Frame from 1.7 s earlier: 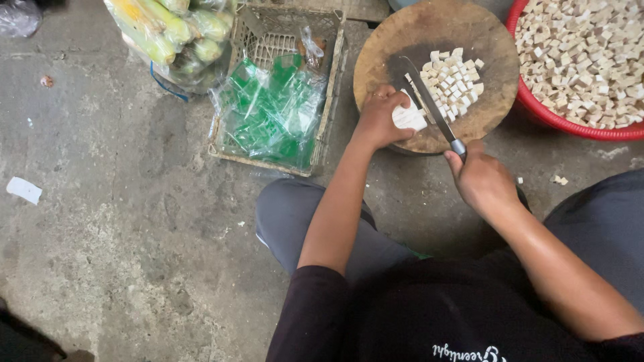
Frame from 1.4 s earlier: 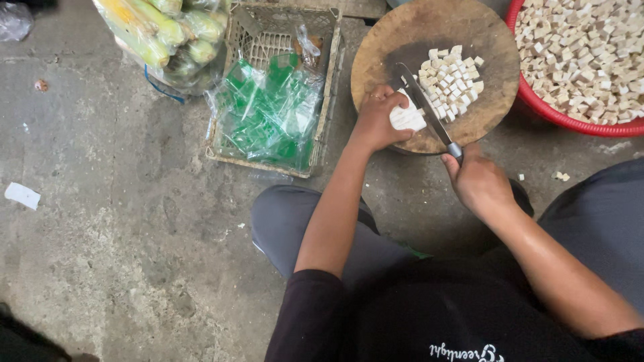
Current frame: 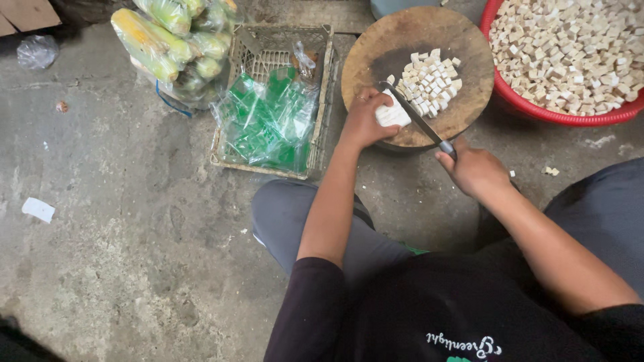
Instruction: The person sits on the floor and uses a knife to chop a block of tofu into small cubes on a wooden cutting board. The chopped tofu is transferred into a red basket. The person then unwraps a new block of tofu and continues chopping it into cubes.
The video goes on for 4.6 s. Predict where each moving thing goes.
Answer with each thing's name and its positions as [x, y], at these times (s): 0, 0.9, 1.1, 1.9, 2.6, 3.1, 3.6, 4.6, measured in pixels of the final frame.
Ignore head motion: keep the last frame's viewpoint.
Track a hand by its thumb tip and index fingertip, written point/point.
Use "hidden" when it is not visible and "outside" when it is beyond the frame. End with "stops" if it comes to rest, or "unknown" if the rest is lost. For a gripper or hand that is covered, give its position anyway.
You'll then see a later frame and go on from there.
knife with wooden handle: [431, 134] [427, 139] [424, 143] [424, 121] [403, 126] [412, 133] [409, 123] [415, 128]
left hand: [395, 130]/[389, 105] [396, 131]/[387, 106] [396, 132]/[388, 107] [396, 131]/[388, 106] [395, 129]/[384, 106] [393, 129]/[383, 106] [395, 135]/[384, 99] [392, 136]/[377, 79]
right hand: [439, 155]/[458, 152] [431, 167]/[453, 168] [431, 168]/[453, 169] [428, 139]/[445, 140] [413, 148]/[431, 147] [420, 153]/[439, 154] [416, 142]/[436, 139] [421, 149]/[436, 142]

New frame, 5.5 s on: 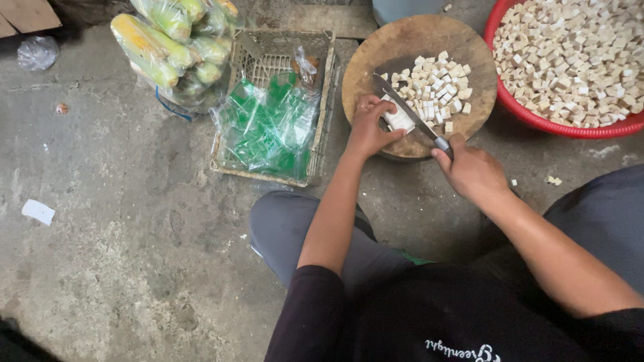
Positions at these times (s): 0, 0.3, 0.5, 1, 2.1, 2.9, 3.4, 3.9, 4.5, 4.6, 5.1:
knife with wooden handle: [427, 130] [430, 142] [416, 135] [425, 135] [415, 125] [472, 158] [396, 38] [381, 39] [388, 43] stops
handful of tofu cubes: hidden hidden hidden hidden hidden [427, 104] [427, 104] [427, 104] [423, 105] [421, 103] [418, 114]
left hand: [403, 135]/[393, 113] [401, 136]/[391, 115] [401, 136]/[390, 115] [399, 132]/[387, 111] [399, 133]/[387, 113] [403, 128]/[389, 103] [426, 147]/[397, 81] [439, 139]/[407, 78] [414, 103]/[410, 82] [413, 102]/[411, 84] [409, 102]/[408, 93]
right hand: [435, 155]/[454, 148] [440, 166]/[458, 160] [428, 157]/[444, 153] [432, 156]/[452, 150] [423, 140]/[440, 139] [489, 175]/[508, 175] [432, 54]/[435, 32] [425, 35]/[434, 17] [418, 145]/[425, 89] [412, 141]/[422, 87] [409, 140]/[412, 100]

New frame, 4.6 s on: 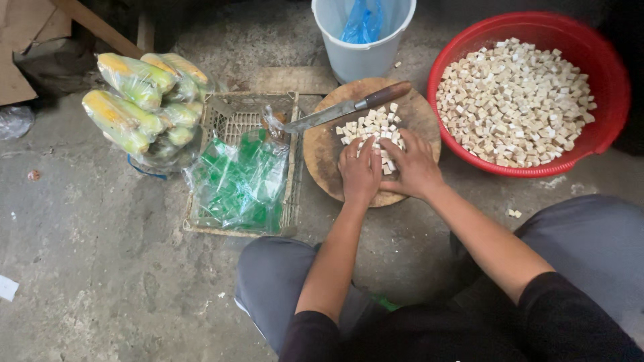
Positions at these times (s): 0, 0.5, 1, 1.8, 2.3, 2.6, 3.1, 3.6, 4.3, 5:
handful of tofu cubes: [383, 156] [382, 166] [380, 161] [376, 154] [405, 110] [554, 54] hidden hidden hidden hidden
handful of tofu cubes: [369, 125] [369, 125] [369, 125] [369, 125] [369, 125] [369, 125] [373, 132] [372, 139] [373, 151] [375, 152]
left hand: [377, 154]/[373, 138] [373, 154]/[371, 147] [369, 145]/[370, 140] [369, 143]/[371, 134] [402, 88]/[403, 78] [535, 43]/[539, 16] [414, 136]/[402, 113] [359, 135]/[346, 120] [369, 138]/[369, 127] [358, 146]/[371, 135]
right hand: [380, 188]/[383, 142] [377, 187]/[376, 152] [375, 186]/[375, 145] [375, 167]/[372, 139] [405, 124]/[404, 85] [533, 71]/[558, 33] [571, 45]/[572, 46] [388, 126]/[386, 112] [370, 186]/[372, 135] [377, 151]/[375, 139]

